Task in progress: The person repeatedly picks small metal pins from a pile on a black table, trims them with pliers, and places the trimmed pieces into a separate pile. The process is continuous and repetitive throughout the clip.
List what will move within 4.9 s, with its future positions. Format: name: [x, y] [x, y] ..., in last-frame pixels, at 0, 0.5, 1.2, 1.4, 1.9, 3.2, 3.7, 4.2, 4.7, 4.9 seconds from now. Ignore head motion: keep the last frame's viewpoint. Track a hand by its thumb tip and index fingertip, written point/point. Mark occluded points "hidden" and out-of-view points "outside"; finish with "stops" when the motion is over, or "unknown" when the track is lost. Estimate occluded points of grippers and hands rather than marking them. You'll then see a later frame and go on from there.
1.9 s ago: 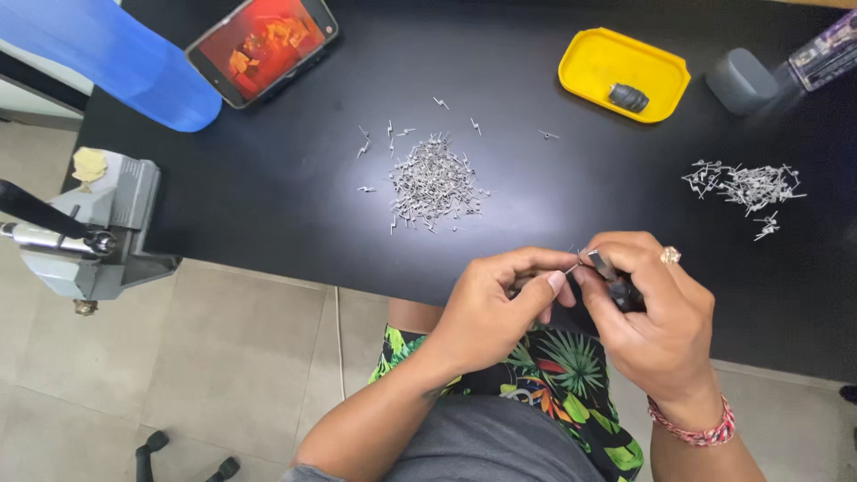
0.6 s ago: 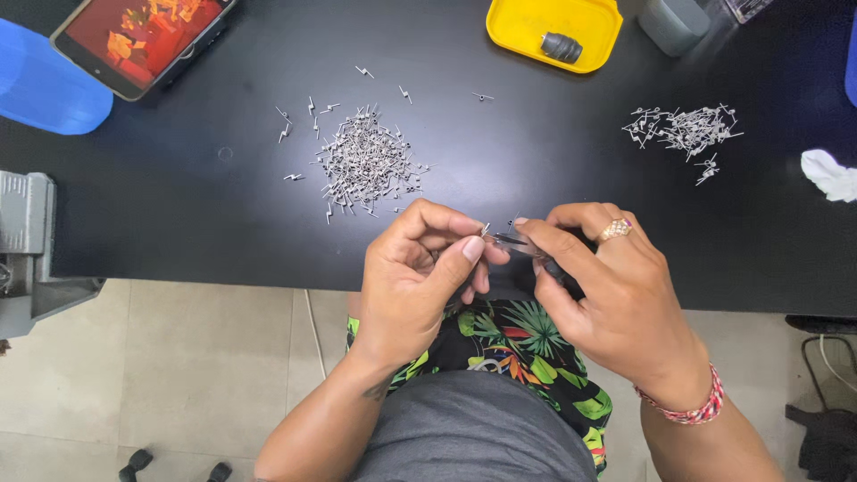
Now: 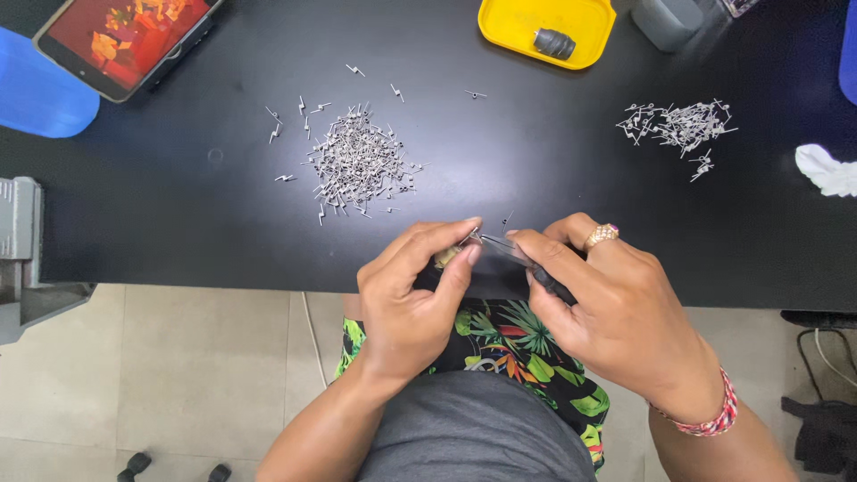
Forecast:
black-handled pliers: [530, 266] [527, 285] [532, 278] [525, 283] [525, 285] [518, 315] [562, 248] [556, 237] [553, 257] [529, 265]
black pin holder tool with yellowish tip: [446, 257] [440, 281] [443, 274] [430, 275] [441, 282] [426, 315] [296, 213] [444, 272] [445, 269] [430, 265]
small metal spring pin: [475, 236] [470, 265] [471, 255] [470, 257] [468, 262] [465, 317] hidden hidden hidden hidden
small metal spring pin: [505, 221] [505, 221] [505, 221] [505, 221] [505, 221] [505, 221] [505, 221] [492, 235] [480, 250] [464, 239]
left hand: [471, 248]/[472, 225] [464, 280]/[451, 280] [468, 273]/[462, 263] [460, 256]/[461, 259] [466, 279]/[459, 274] [458, 310]/[452, 309] [299, 166]/[296, 169] [470, 269]/[473, 252] [468, 257]/[474, 250] [451, 248]/[457, 245]
right hand: [545, 272]/[516, 244] [537, 287]/[503, 268] [538, 279]/[507, 253] [531, 288]/[502, 260] [528, 291]/[502, 262] [525, 310]/[496, 288] [550, 249]/[544, 237] [512, 240]/[538, 241] [520, 262]/[519, 248] [529, 264]/[505, 240]

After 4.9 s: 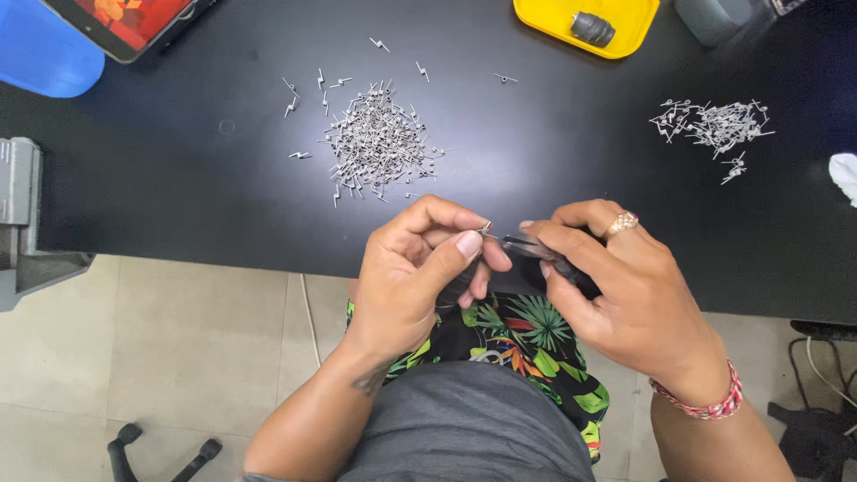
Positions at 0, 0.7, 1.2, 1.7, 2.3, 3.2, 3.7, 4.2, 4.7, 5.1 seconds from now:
black-handled pliers: [553, 260] [543, 263] [539, 271] [538, 283] [546, 289] [537, 303] [605, 300] [791, 151] [627, 200] [655, 139]
black pin holder tool with yellowish tip: [453, 254] [457, 251] [440, 273] [450, 273] [464, 276] [447, 293] [404, 299] [326, 213] [438, 222] [429, 219]
small pile of metal spring pins: [720, 125] [720, 125] [720, 125] [720, 125] [720, 125] [720, 125] [720, 125] [720, 125] [629, 165] [592, 185]
small metal spring pin: [486, 229] [489, 229] [482, 246] [484, 262] [491, 268] [481, 291] hidden hidden hidden hidden
left hand: [477, 238]/[481, 235] [483, 242]/[487, 222] [474, 262]/[471, 254] [474, 250]/[476, 262] [489, 282]/[470, 282] [476, 291]/[474, 287] [426, 309]/[412, 276] [330, 175]/[332, 164] [444, 214]/[449, 207] [435, 216]/[440, 206]
right hand: [553, 259]/[530, 233] [547, 267]/[528, 239] [545, 279]/[509, 255] [543, 288]/[514, 263] [552, 291]/[521, 267] [543, 293]/[519, 276] [592, 288]/[580, 274] [793, 182]/[781, 143] [642, 224]/[626, 190] [668, 172]/[647, 133]

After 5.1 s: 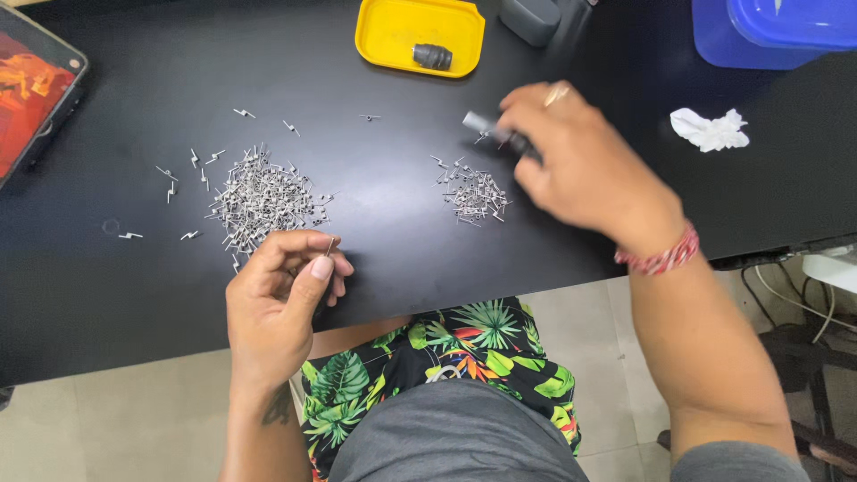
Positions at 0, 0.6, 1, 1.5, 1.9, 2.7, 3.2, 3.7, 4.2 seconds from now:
black-handled pliers: [510, 138] [535, 187] [529, 158] [565, 159] [508, 255] [497, 254] [472, 249] [461, 254] [433, 273]
black pin holder tool with yellowish tip: [321, 264] [303, 257] [322, 247] [283, 247] [249, 247] [386, 296] [387, 297] [386, 293] [334, 297]
small metal spring pin: hidden hidden hidden hidden hidden [447, 257] [422, 270] [416, 272] [366, 262]
left hand: [324, 259]/[330, 248] [328, 260]/[327, 225] [345, 246]/[357, 219] [346, 174]/[364, 138] [247, 242]/[265, 181] [411, 291]/[412, 271] [409, 285]/[404, 280] [409, 283]/[399, 266] [349, 276]/[356, 272]
right hand: [531, 163]/[501, 134] [550, 206]/[533, 175] [540, 182]/[517, 156] [551, 178]/[540, 155] [509, 250]/[490, 245] [458, 257]/[473, 254] [432, 261]/[445, 253] [430, 269]/[436, 254] [430, 275]/[404, 254]

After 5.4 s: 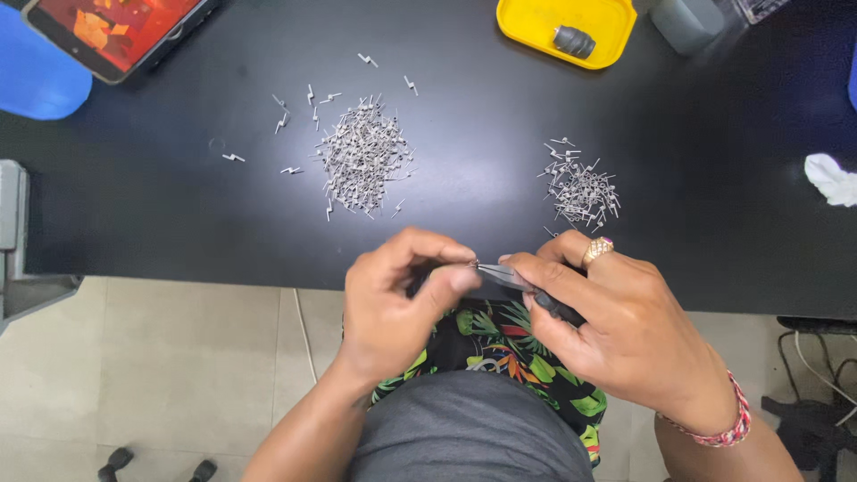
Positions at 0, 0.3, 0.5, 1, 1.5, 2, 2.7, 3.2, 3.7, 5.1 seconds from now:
black-handled pliers: [533, 291] [534, 299] [537, 293] [625, 254] [597, 258] [587, 276] [540, 269] [539, 274] [538, 277] [538, 289]
black pin holder tool with yellowish tip: [431, 274] [445, 291] [443, 285] [301, 235] [468, 277] [492, 289] [451, 267] [452, 262] [447, 280] [447, 297]
small metal spring pin: [552, 233] [552, 233] [552, 233] [552, 233] [542, 253] [532, 274] [481, 242] [483, 243] [483, 249] [482, 262]
left hand: [469, 271]/[466, 260] [467, 295]/[453, 291] [464, 283]/[465, 277] [324, 206]/[288, 131] [488, 278]/[497, 243] [518, 286]/[514, 269] [471, 253]/[474, 248] [480, 257]/[486, 234] [473, 261]/[470, 255] [478, 273]/[469, 269]
right hand: [540, 293]/[504, 270] [537, 300]/[503, 278] [540, 297]/[508, 270] [619, 250]/[605, 237] [560, 248]/[577, 243] [537, 280]/[555, 267] [540, 263]/[522, 235] [545, 273]/[522, 245] [540, 285]/[519, 251] [545, 293]/[511, 267]

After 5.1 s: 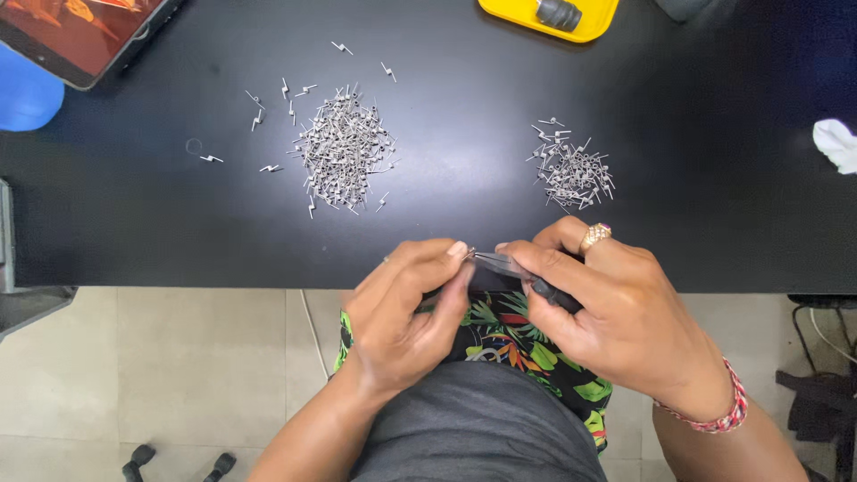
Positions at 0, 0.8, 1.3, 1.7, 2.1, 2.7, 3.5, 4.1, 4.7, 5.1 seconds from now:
black-handled pliers: [530, 278] [542, 279] [522, 313] [621, 274] [621, 234] [541, 239] [571, 241] [527, 261] [524, 269] [520, 283]
black pin holder tool with yellowish tip: [434, 292] [428, 275] [424, 303] [377, 302] [285, 228] [441, 262] [462, 273] [437, 265] [434, 259] [419, 275]
small metal spring pin: [471, 253] [456, 256] [462, 307] hidden hidden hidden hidden hidden hidden hidden
small metal spring pin: hidden hidden hidden hidden hidden hidden [498, 254] [469, 237] [461, 240] [460, 262]
left hand: [466, 266]/[456, 262] [456, 268]/[453, 256] [455, 308]/[453, 301] [396, 309]/[386, 281] [264, 177]/[275, 180] [456, 273]/[458, 244] [488, 263]/[484, 248] [459, 248]/[464, 242] [469, 260]/[451, 235] [446, 256]/[451, 259]
right hand: [538, 283]/[501, 257] [548, 273]/[514, 246] [526, 301]/[497, 285] [607, 265]/[596, 252] [624, 236]/[610, 216] [549, 241]/[525, 227] [525, 250]/[543, 247] [529, 268]/[497, 239] [525, 282]/[496, 246] [530, 291]/[489, 270]

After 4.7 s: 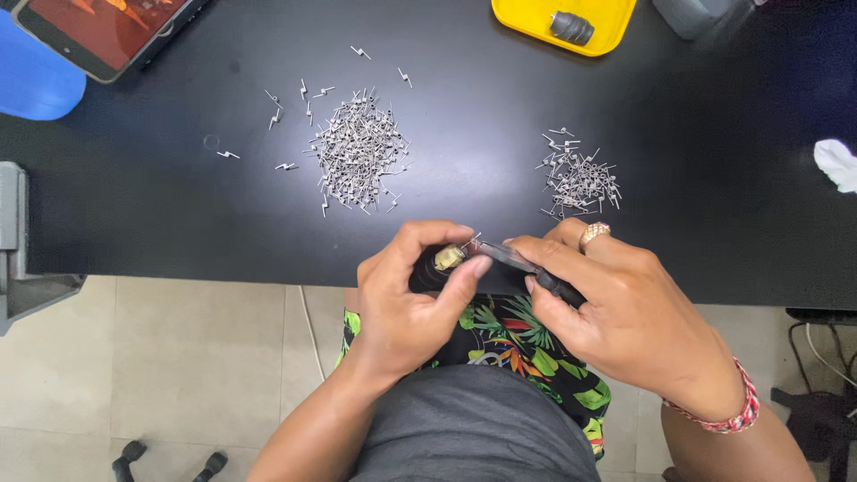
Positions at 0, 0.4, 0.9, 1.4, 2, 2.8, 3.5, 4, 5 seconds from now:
black-handled pliers: [534, 272] [531, 284] [542, 287] [550, 284] [533, 298] [574, 233] [583, 279] [551, 270] [529, 274]
black pin holder tool with yellowish tip: [447, 258] [432, 274] [442, 278] [434, 275] [423, 289] [426, 241] [489, 282] [443, 257] [425, 265]
small metal spring pin: [474, 241] [472, 262] [474, 265] [460, 263] [465, 287] hidden hidden hidden hidden
small metal spring pin: hidden hidden hidden hidden hidden hidden [524, 270] [471, 232] [473, 248]
left hand: [482, 261]/[465, 235] [460, 256]/[463, 259] [469, 281]/[460, 278] [459, 271]/[451, 234] [459, 290]/[450, 288] [438, 244]/[445, 223] [519, 282]/[515, 256] [463, 243]/[463, 241] [460, 246]/[464, 250]
right hand: [535, 284]/[508, 248] [539, 293]/[501, 271] [540, 288]/[506, 269] [555, 282]/[523, 255] [536, 290]/[512, 261] [566, 217]/[557, 213] [528, 280]/[542, 266] [546, 264]/[522, 235] [540, 279]/[505, 248]

